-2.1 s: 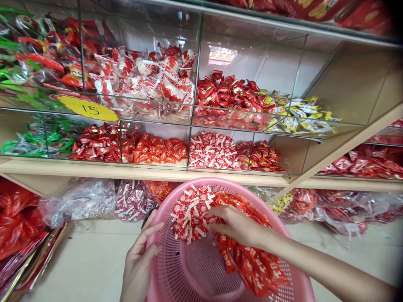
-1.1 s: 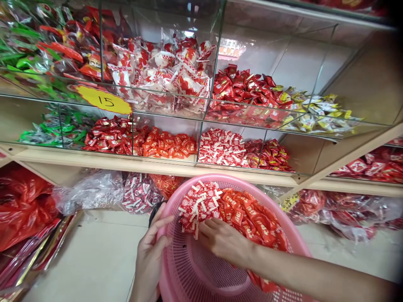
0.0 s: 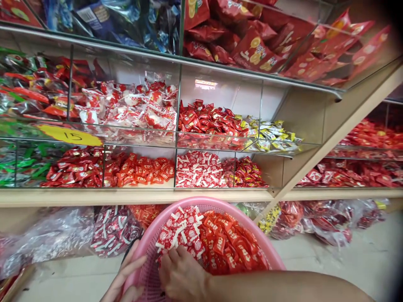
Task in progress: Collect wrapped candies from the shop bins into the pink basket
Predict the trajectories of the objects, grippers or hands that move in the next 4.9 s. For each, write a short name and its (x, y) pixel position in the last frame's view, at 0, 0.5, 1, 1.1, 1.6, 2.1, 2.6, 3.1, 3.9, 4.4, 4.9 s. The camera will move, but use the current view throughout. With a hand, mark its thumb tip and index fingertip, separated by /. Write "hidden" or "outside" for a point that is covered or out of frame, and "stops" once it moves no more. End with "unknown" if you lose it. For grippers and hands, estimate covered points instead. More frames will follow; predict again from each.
pink plastic basket: hidden hidden (214, 264) (215, 267) (217, 278) (217, 284) (217, 283) (213, 277) (215, 274) (217, 282) (217, 286)
right hand: (159, 279)/(167, 273) (184, 217)/(190, 213) (213, 183)/(209, 183) (214, 184)/(209, 183) (211, 190)/(209, 187) (187, 269)/(190, 268) (180, 266)/(182, 265) (171, 268)/(173, 263) (214, 184)/(212, 183) (211, 180)/(209, 177) (199, 255)/(198, 254)

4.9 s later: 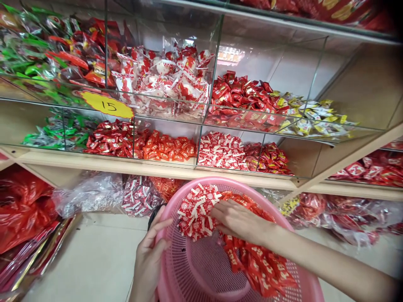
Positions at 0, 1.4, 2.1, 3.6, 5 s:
pink plastic basket: (236, 249) (235, 252) (235, 244) (234, 249) (233, 240)
right hand: (218, 224)/(216, 223) (206, 236)/(208, 224) (219, 161)/(220, 161) (234, 234)/(223, 228) (210, 167)/(211, 163)

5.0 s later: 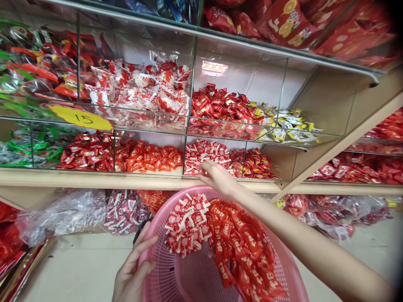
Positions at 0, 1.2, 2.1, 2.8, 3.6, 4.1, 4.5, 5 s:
red and white wrapped candy: hidden (218, 158) (190, 202) hidden hidden hidden hidden hidden
right hand: (197, 177)/(198, 173) (222, 155)/(222, 155) (193, 212)/(186, 201) (185, 229)/(181, 219) (191, 220)/(186, 213) (194, 168)/(192, 162) (199, 168)/(196, 164) (207, 172)/(206, 165)

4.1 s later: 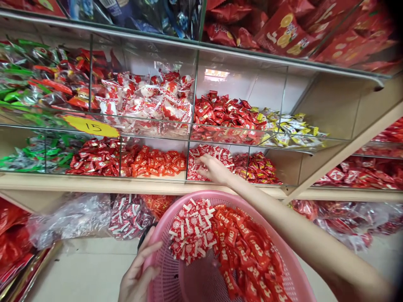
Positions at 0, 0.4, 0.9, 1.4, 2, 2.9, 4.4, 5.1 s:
red and white wrapped candy: hidden hidden hidden hidden (205, 192) (197, 214) hidden hidden
right hand: (197, 173)/(196, 167) (202, 172)/(199, 169) (211, 176)/(210, 170) (214, 174)/(212, 170) (207, 198)/(207, 192) (200, 218)/(199, 215) (217, 198)/(216, 196) (201, 199)/(202, 201)

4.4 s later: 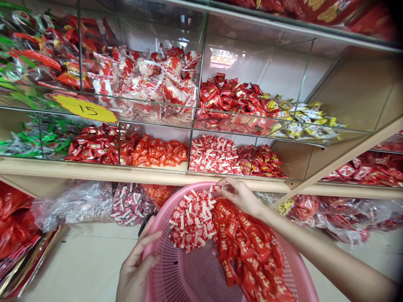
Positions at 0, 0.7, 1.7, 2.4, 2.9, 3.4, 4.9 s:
pink plastic basket: (227, 253) (227, 250) (227, 249) (227, 248) (226, 247) (225, 246) (226, 243)
right hand: (219, 189)/(218, 188) (202, 190)/(203, 191) (206, 192)/(205, 194) (229, 165)/(232, 164) (232, 170)/(230, 165) (218, 191)/(220, 185) (220, 161)/(218, 158)

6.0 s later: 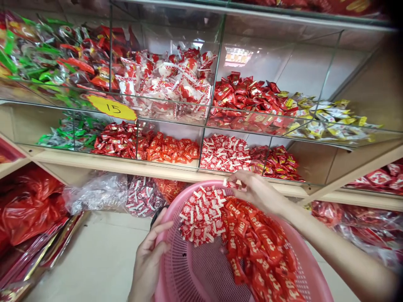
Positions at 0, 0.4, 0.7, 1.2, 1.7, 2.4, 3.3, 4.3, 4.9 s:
pink plastic basket: (239, 252) (237, 251) (235, 252) (235, 248) (231, 237) (235, 242) (237, 250) (237, 244) (235, 247)
right hand: (232, 189)/(229, 186) (203, 211)/(199, 212) (199, 217)/(195, 219) (197, 212)/(193, 215) (222, 158)/(224, 158) (226, 162)/(228, 160) (231, 212)/(228, 216) (243, 163)/(238, 166) (250, 157)/(248, 159)

